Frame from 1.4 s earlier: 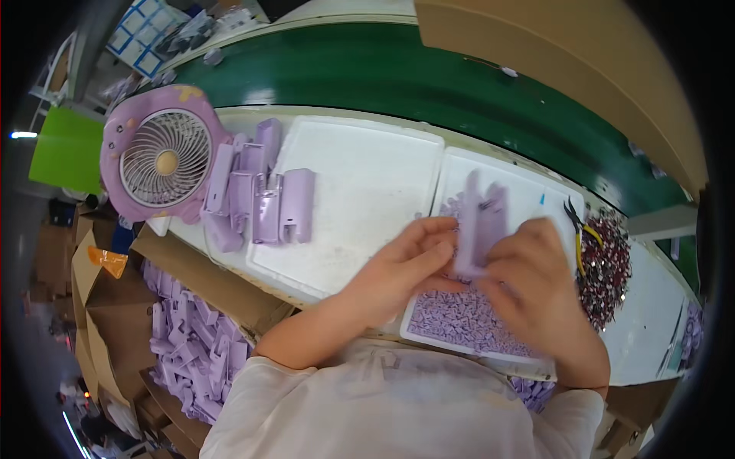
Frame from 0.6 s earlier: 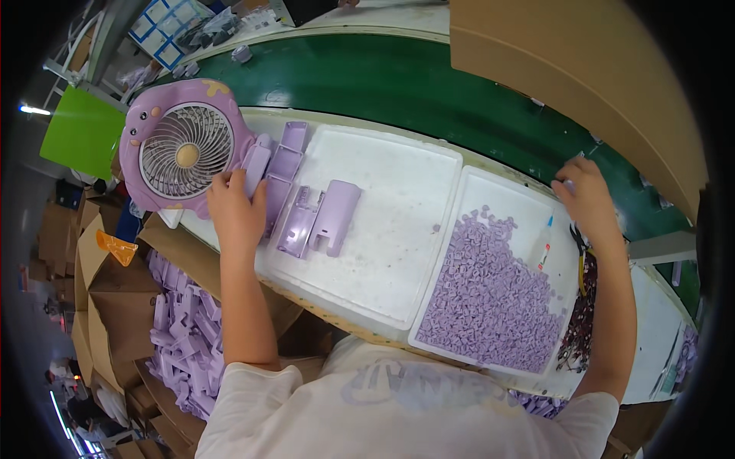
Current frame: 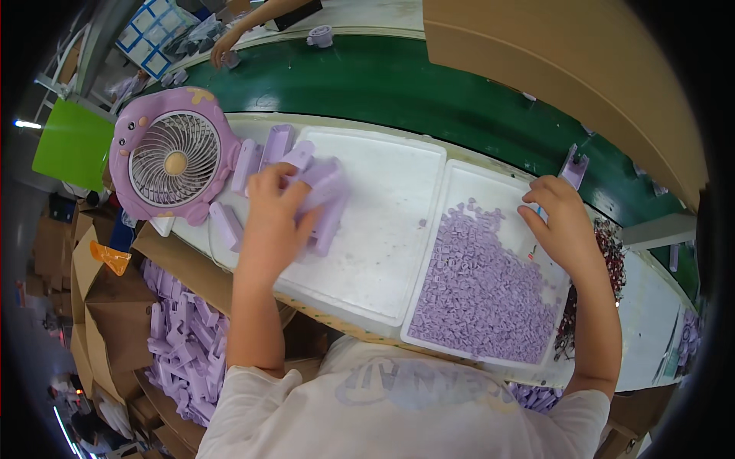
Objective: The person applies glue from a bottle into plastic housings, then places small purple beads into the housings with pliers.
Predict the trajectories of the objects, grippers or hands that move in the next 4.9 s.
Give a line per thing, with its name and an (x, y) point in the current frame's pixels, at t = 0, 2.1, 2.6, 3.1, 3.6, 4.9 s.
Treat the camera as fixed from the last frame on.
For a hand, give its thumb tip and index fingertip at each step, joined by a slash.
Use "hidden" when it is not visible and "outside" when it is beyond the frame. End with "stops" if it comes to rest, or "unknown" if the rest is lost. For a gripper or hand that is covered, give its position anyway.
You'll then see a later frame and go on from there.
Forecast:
purple plastic housing: (322, 184) (428, 244) (420, 244) (448, 253) (443, 285) (448, 263)
purple plastic housing: (297, 163) hidden hidden hidden (296, 205) (296, 205)
white glue bottle with blue tip: (533, 244) (533, 244) (533, 244) (533, 244) (533, 244) (570, 292)
left hand: (313, 212)/(308, 192) (406, 240)/(441, 240) (403, 242)/(432, 243) (425, 244)/(463, 253) (465, 327)/(471, 260) (442, 266)/(462, 267)
right hand: (528, 211)/(532, 202) (473, 280)/(476, 269) (476, 286)/(474, 284) (497, 289)/(488, 278) (484, 297)/(494, 286) (532, 293)/(548, 275)

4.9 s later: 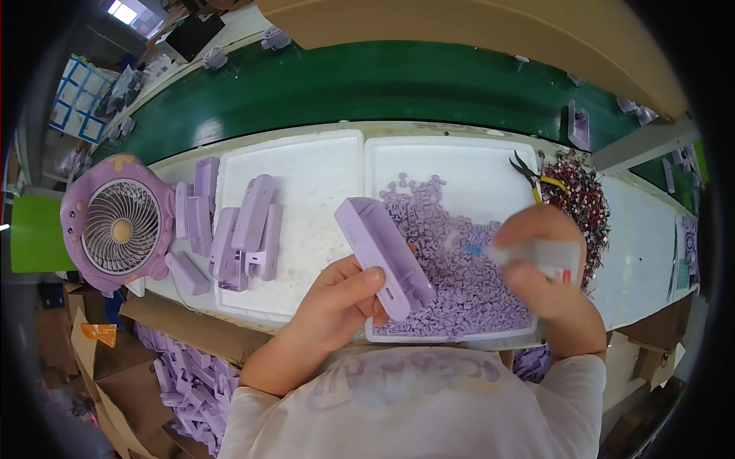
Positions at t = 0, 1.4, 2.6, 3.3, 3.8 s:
purple plastic housing: (385, 257) (384, 260) (384, 274) (410, 283) (419, 283)
white glue bottle with blue tip: (534, 259) (508, 283) (492, 164) stops
small purple bead: hidden hidden (459, 219) (440, 251) (429, 273)
left hand: (372, 266)/(406, 254) (379, 277)/(407, 250) (359, 274)/(394, 230) (404, 299)/(419, 248) (430, 328)/(418, 252)
right hand: (486, 270)/(501, 245) (455, 296)/(462, 279) (467, 225)/(468, 221) (449, 260)/(448, 250) (436, 283)/(444, 273)

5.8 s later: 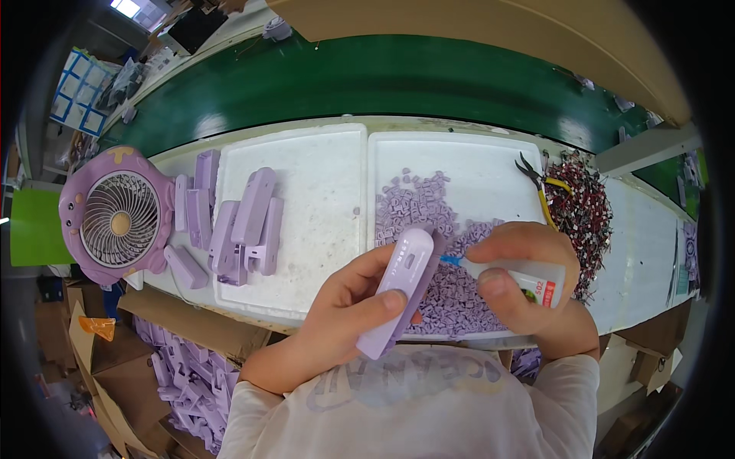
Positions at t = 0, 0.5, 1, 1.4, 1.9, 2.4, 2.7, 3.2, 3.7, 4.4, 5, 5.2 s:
purple plastic housing: (402, 289) (404, 295) (404, 293) (398, 292) (392, 258) (422, 269) (419, 275) (420, 270) (403, 274) stops
white glue bottle with blue tip: (517, 279) (517, 281) (515, 286) (504, 163) (488, 166) stops
small metal connector with red wires: hidden hidden hidden hidden hidden hidden (547, 180) (482, 240) (454, 240) (442, 249) (428, 245) hidden
left hand: (402, 296)/(418, 251) (401, 304)/(416, 250) (402, 305)/(415, 251) (386, 293)/(412, 255) (345, 238)/(397, 243) (376, 243)/(419, 257) (378, 247)/(418, 258) (395, 250)/(433, 256) (392, 251)/(425, 256) (398, 253)/(426, 256) (406, 251)/(430, 259) (406, 249)/(427, 251)
right hand: (470, 279)/(478, 256) (468, 281)/(475, 257) (474, 292)/(469, 267) (503, 166)/(493, 143) (552, 165)/(552, 161) (552, 197)/(553, 191) (558, 188)/(559, 185) (494, 248)/(502, 236) (469, 250)/(463, 237) (459, 258)/(454, 242) (444, 249)/(445, 240) (438, 251)/(437, 245)

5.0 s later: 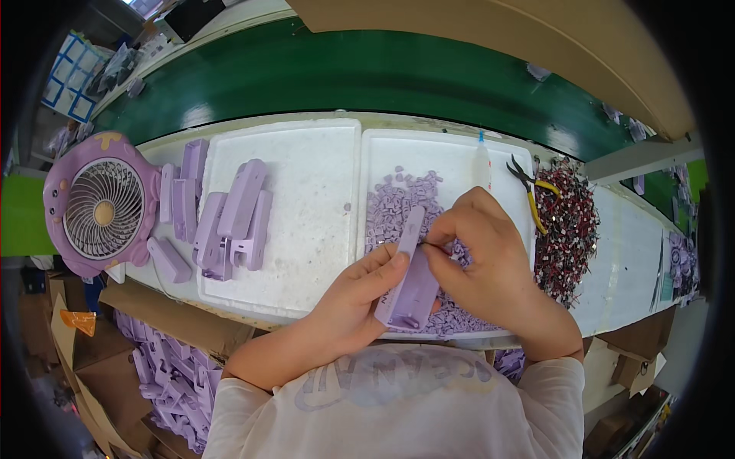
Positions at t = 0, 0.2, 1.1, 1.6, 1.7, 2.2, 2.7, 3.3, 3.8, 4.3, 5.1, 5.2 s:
purple plastic housing: (409, 272) (415, 270) (396, 273) (389, 274) (389, 273) (326, 278) (495, 82) (517, 104) stops
purple plastic housing: (242, 199) (242, 199) (242, 199) (242, 199) (242, 199) (242, 199) (251, 185) (387, 256) (409, 271) (404, 276) (423, 278) (427, 277)
small purple bead: hidden hidden hidden hidden hidden hidden hidden hidden hidden (429, 240) (425, 259) (429, 241)
small metal connector with red wires: (423, 243) hidden hidden (409, 237) (412, 225) (400, 217) hidden hidden hidden hidden hidden hidden
left hand: (400, 249)/(423, 258) (400, 247)/(420, 250) (392, 241)/(413, 252) (392, 241)/(414, 250) (389, 231)/(420, 240) (375, 221)/(414, 220) (255, 191)/(230, 169) (377, 253)/(391, 225) (407, 271)/(427, 235) (405, 287)/(421, 240) (429, 317)/(418, 226) (426, 311)/(417, 223)
right hand: (438, 249)/(440, 239) (432, 250)/(432, 243) (431, 248)/(427, 242) (428, 245)/(423, 233) (437, 227)/(430, 206) (418, 305)/(421, 274) (492, 106)/(497, 102) (472, 233)/(474, 226) (451, 236)/(452, 228) (448, 259)/(442, 247) (432, 270)/(436, 246) (438, 256)/(439, 236)

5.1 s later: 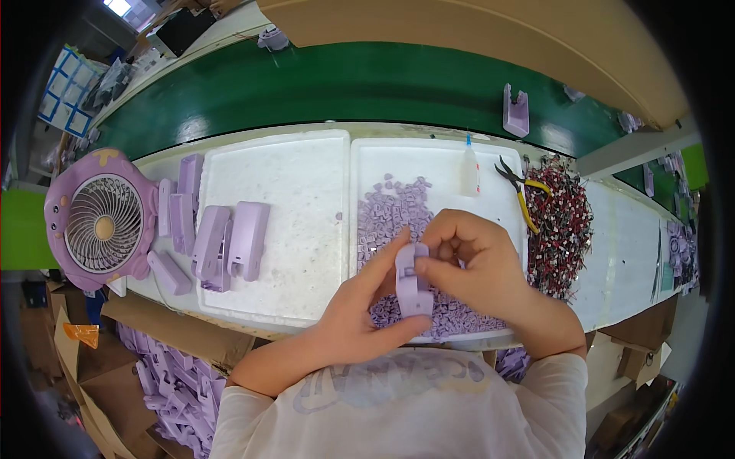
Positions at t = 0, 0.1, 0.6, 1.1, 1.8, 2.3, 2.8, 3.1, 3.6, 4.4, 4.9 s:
purple plastic housing: (413, 282) (417, 281) (381, 278) (392, 301) (395, 309) (393, 309) (392, 309) (381, 290) (363, 303) (362, 257) (364, 264)
white glue bottle with blue tip: (469, 171) (469, 171) (471, 168) (512, 275) (512, 276) (512, 282) (523, 279) (494, 166) (487, 176) stops
small purple bead: (415, 264) (418, 246) hidden hidden hidden hidden hidden hidden hidden hidden hidden
small purple bead: hidden hidden hidden hidden hidden hidden hidden hidden (437, 187) (419, 229) (408, 267)
left hand: (421, 320)/(406, 232) (418, 314)/(405, 229) (377, 276)/(397, 241) (390, 306)/(404, 246) (392, 322)/(405, 247) unknown
right hand: (422, 274)/(424, 250) (428, 260)/(427, 240) (481, 183)/(468, 167) (467, 301)/(460, 266) (451, 292)/(458, 263) (447, 301)/(454, 270) (459, 295)/(468, 269) (505, 165)/(488, 148) (451, 194)/(446, 185) (434, 238)/(431, 226) (426, 275)/(429, 264)

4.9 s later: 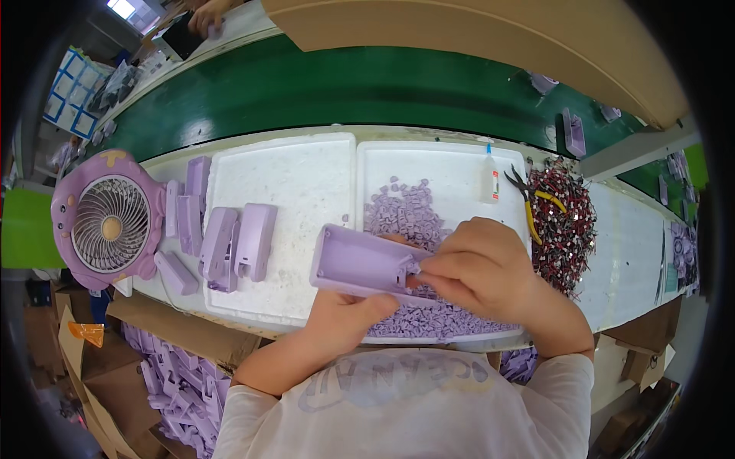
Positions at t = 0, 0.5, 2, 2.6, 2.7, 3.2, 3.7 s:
purple plastic housing: (370, 265) (386, 304) (377, 270) stops
white glue bottle with blue tip: (490, 179) (490, 179) (500, 286) stops
left hand: (392, 300)/(399, 239) (424, 325)/(414, 252) (366, 277)/(397, 251) (367, 277)/(395, 250) unknown
right hand: (431, 276)/(434, 265) (431, 270)/(440, 256) (446, 313)/(443, 289) stops

